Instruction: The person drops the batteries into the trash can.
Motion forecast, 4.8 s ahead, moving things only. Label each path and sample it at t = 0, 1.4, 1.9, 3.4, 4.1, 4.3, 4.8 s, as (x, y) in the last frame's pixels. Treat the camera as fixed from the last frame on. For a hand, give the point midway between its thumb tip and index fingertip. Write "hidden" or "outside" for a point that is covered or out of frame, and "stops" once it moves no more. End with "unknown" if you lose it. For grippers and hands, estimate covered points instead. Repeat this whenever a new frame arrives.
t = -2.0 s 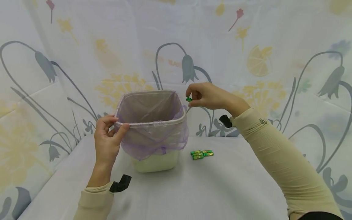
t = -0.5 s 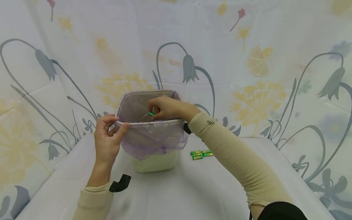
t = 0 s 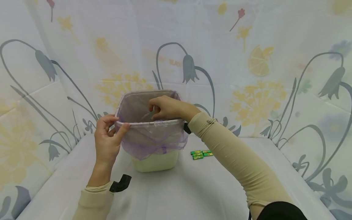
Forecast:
green and yellow battery: (208, 155) (208, 155) (208, 155) (208, 159) (207, 151) (205, 138) (195, 107)
right hand: (153, 116) (198, 122) (204, 146) (208, 160) (208, 152) (205, 139) (195, 109)

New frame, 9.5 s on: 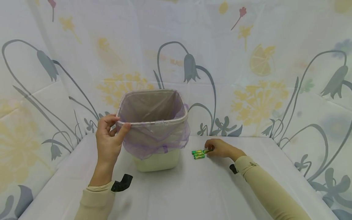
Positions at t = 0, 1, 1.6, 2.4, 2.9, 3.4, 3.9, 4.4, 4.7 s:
green and yellow battery: (207, 151) (207, 152) (207, 145) (193, 100) (169, 96) (156, 102) (154, 107) hidden hidden
right hand: (207, 152) (207, 153) (208, 146) (194, 102) (171, 99) (159, 105) (156, 109) (157, 109) (159, 105)

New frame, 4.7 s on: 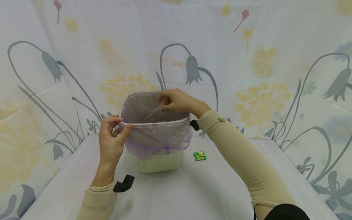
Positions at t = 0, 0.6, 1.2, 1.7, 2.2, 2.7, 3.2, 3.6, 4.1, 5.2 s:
green and yellow battery: (201, 159) (201, 159) (201, 159) (201, 159) (199, 160) (199, 161) (199, 162) (200, 148) (199, 111) (163, 101)
right hand: (161, 106) (185, 104) (200, 123) (200, 151) (200, 159) (199, 162) (199, 162) (200, 149) (199, 113) (165, 103)

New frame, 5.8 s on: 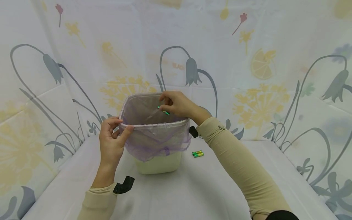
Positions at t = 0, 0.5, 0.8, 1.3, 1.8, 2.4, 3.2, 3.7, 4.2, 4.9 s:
right hand: (161, 106) (164, 103) (177, 102) (194, 109) (197, 129) (197, 149) (197, 157) (200, 159) (198, 161) (199, 153)

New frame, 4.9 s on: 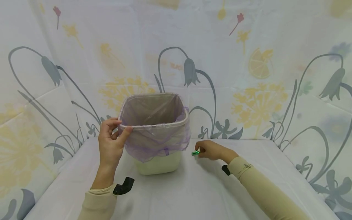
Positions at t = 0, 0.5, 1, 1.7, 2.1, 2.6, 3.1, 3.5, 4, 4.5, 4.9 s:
green and yellow battery: (197, 152) (196, 119) (184, 95) (159, 101) (157, 110) hidden hidden hidden hidden hidden hidden
right hand: (198, 153) (195, 120) (184, 97) (160, 104) (158, 111) (158, 111) (160, 109) (175, 102) (194, 112) (195, 136) (195, 145)

